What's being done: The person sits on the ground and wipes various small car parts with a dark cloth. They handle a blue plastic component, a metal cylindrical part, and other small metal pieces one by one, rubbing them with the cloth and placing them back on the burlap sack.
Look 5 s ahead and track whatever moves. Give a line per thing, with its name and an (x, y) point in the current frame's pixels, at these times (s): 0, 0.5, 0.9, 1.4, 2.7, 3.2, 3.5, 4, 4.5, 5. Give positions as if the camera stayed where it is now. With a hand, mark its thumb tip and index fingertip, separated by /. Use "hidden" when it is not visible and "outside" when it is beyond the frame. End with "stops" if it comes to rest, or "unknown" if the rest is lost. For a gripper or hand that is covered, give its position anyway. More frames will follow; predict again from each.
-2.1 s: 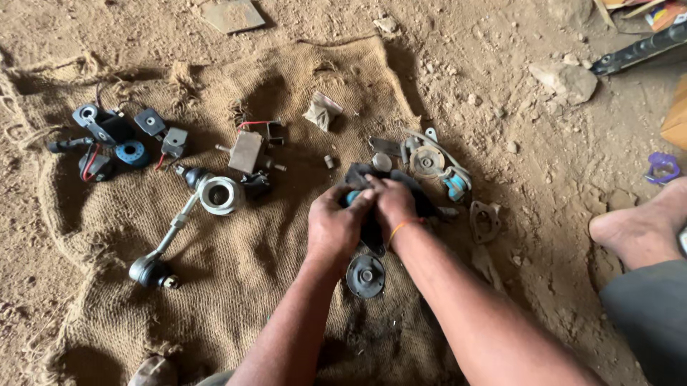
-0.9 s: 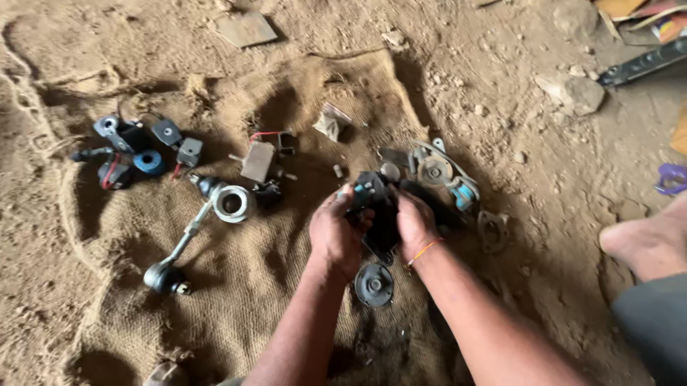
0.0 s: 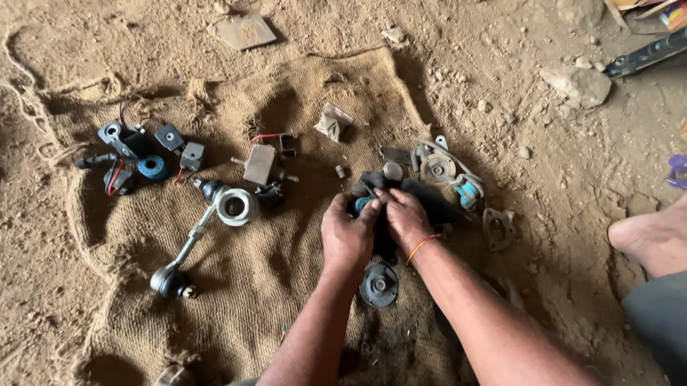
dark cloth: (395, 197) (392, 200) (391, 200) (392, 202) (390, 204) (388, 205) (386, 207) stops
left hand: (378, 201)/(368, 197) (357, 191)/(360, 215) (367, 195)/(372, 210) (370, 211)/(350, 192) (367, 207)/(354, 195) (357, 198)/(351, 188) (353, 203)/(346, 193) (351, 205)/(348, 188) (350, 204)/(349, 185) (350, 203)/(351, 184)
right hand: (378, 190)/(371, 195) (382, 195)/(382, 198) (382, 192)/(384, 196) (376, 195)/(370, 199) (378, 198)/(371, 197) (391, 186)/(380, 188) stops

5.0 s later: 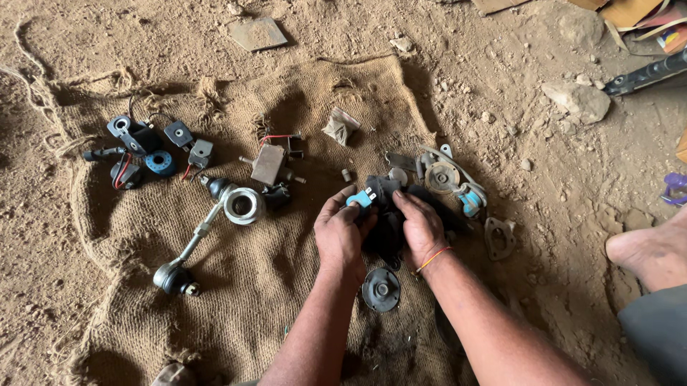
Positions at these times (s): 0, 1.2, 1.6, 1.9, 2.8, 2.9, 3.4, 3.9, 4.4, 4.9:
dark cloth: (389, 217) (391, 215) (391, 215) (392, 215) (390, 211) (389, 211) (394, 217) (394, 217) (390, 213) (396, 204)
left hand: (354, 206)/(355, 187) (347, 200)/(360, 194) (365, 198)/(357, 182) (375, 204)/(360, 185) (373, 211)/(370, 196) (375, 210)/(371, 195) (355, 200)/(363, 180) (354, 202)/(362, 181) (363, 203)/(360, 198) (349, 203)/(348, 202)
right hand: (399, 192)/(384, 191) (397, 193)/(382, 192) (399, 193)/(386, 193) (398, 194)/(386, 193) (386, 200)/(381, 197) (386, 196)/(388, 195) (400, 191)/(388, 188) (399, 190)/(385, 187) (396, 199)/(383, 196) (364, 220)/(361, 208)

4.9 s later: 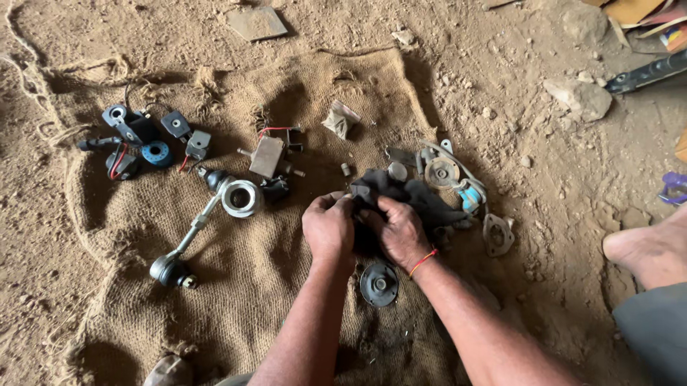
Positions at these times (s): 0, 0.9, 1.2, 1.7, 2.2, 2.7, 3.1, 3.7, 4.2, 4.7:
dark cloth: (395, 198) (387, 201) (387, 204) (394, 201) (389, 203) (387, 208) (393, 209) (379, 194) (386, 193) (388, 197)
blue plastic solenoid coil: (358, 201) (356, 203) (362, 198) (365, 197) (368, 197) (365, 197) (359, 192) hidden hidden (379, 203)
left hand: (348, 197)/(347, 196) (358, 200)/(350, 199) (362, 193)/(356, 193) (352, 199)/(349, 202) (372, 196)/(357, 188) (373, 196)/(368, 188) (342, 182)/(357, 170) (352, 193)/(363, 192) (364, 195)/(375, 195) (366, 193)/(379, 192)
right hand: (362, 215)/(360, 202) (371, 201)/(365, 195) (393, 189)/(380, 189) (370, 212)/(367, 205) (385, 192)/(379, 192) (386, 193)/(379, 197) (414, 189)/(390, 188) (361, 201)/(362, 186) (381, 194)/(380, 194) (394, 194)/(393, 203)

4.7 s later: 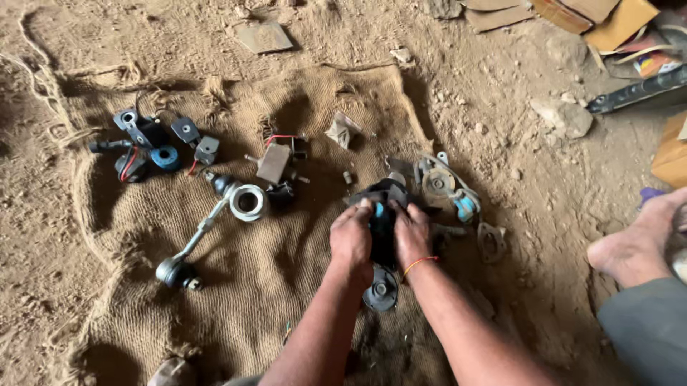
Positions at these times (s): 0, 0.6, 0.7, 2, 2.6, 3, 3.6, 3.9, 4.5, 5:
dark cloth: (386, 206) (396, 221) (394, 223) (384, 207) (425, 197) (383, 205) (425, 194) (378, 204) (409, 211) (421, 188)
blue plastic solenoid coil: (379, 210) (382, 197) (384, 196) hidden (385, 201) (382, 202) (376, 203) (384, 207) (401, 213) (383, 203)
left hand: (367, 200)/(379, 200) (392, 212)/(382, 180) (393, 213)/(384, 181) (382, 219)/(384, 200) (388, 218)/(385, 193) (382, 220)/(386, 202) (379, 219)/(372, 197) (379, 209)/(373, 203) (388, 224)/(388, 203) (390, 214)/(380, 199)
right hand: (392, 202)/(391, 212) (399, 205)/(392, 197) (401, 206)/(393, 197) (378, 206)/(377, 192) (431, 188)/(422, 190) (377, 207)/(378, 193) (445, 179)/(432, 181) (380, 208)/(378, 190) (419, 200)/(419, 200) (423, 182)/(417, 184)

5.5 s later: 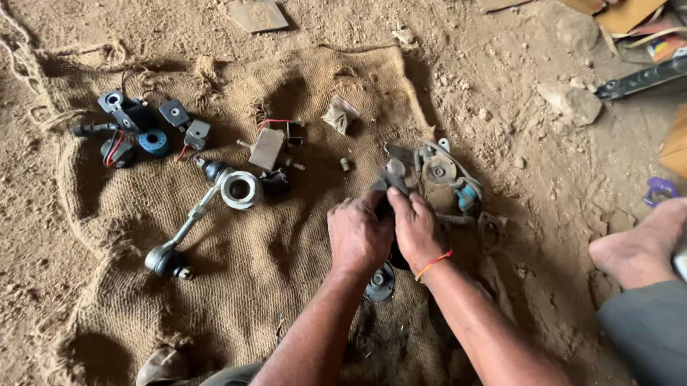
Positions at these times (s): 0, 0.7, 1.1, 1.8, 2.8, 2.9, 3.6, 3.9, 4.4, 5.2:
dark cloth: (389, 195) (394, 183) (382, 184) (377, 189) (348, 187) (344, 190) (364, 191) (378, 202) (380, 197) (421, 226)
left hand: (391, 207)/(386, 197) (386, 183)/(399, 188) (395, 193)/(413, 199) (377, 201)/(395, 206) (369, 194)/(392, 201) (361, 194)/(386, 201) (380, 200)/(392, 203) (371, 185)/(388, 190) (397, 211)/(397, 209) (416, 200)/(400, 178)
right hand: (398, 188)/(393, 192) (409, 184)/(397, 174) (401, 169)/(396, 169) (381, 196)/(386, 168) (360, 172)/(363, 163) (353, 193)/(368, 160) (381, 161)/(369, 162) (364, 237)/(375, 181) (405, 177)/(380, 178) (442, 191)/(445, 178)

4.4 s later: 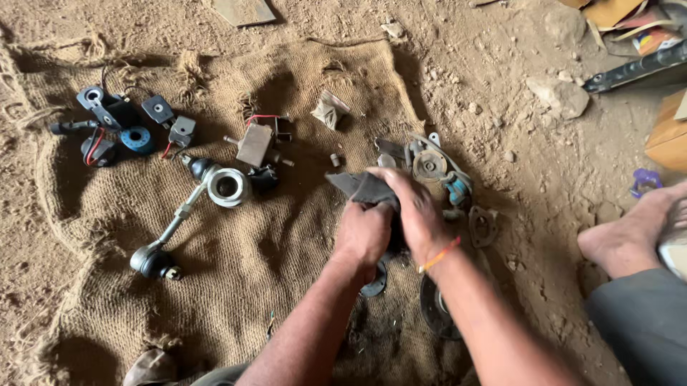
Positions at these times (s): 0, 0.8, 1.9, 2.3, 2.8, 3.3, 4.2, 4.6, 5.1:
dark cloth: (368, 191) (377, 255) stops
blue plastic solenoid coil: hidden (392, 179) (355, 192) (349, 193) (330, 186) (320, 184) (270, 161) (241, 167) (203, 163)
metal cylinder with spring: (228, 187) (228, 187) (234, 192) (332, 129) (382, 162) (362, 166) (263, 122) (217, 105) (215, 114)
left hand: (388, 205)/(388, 204) (407, 194)/(391, 172) (346, 179)/(355, 172) (335, 184)/(340, 175) (320, 187)/(316, 175) (312, 186)/(307, 174) (247, 162)/(253, 146) (223, 176)/(221, 157) (191, 179)/(181, 152)
right hand: (395, 171)/(371, 173) (432, 185)/(436, 171) (239, 207)/(233, 179) (366, 123)/(335, 112) (405, 163)/(378, 157) (390, 168)/(358, 163) (298, 109)/(287, 105) (235, 114)/(239, 90) (180, 123)/(181, 83)

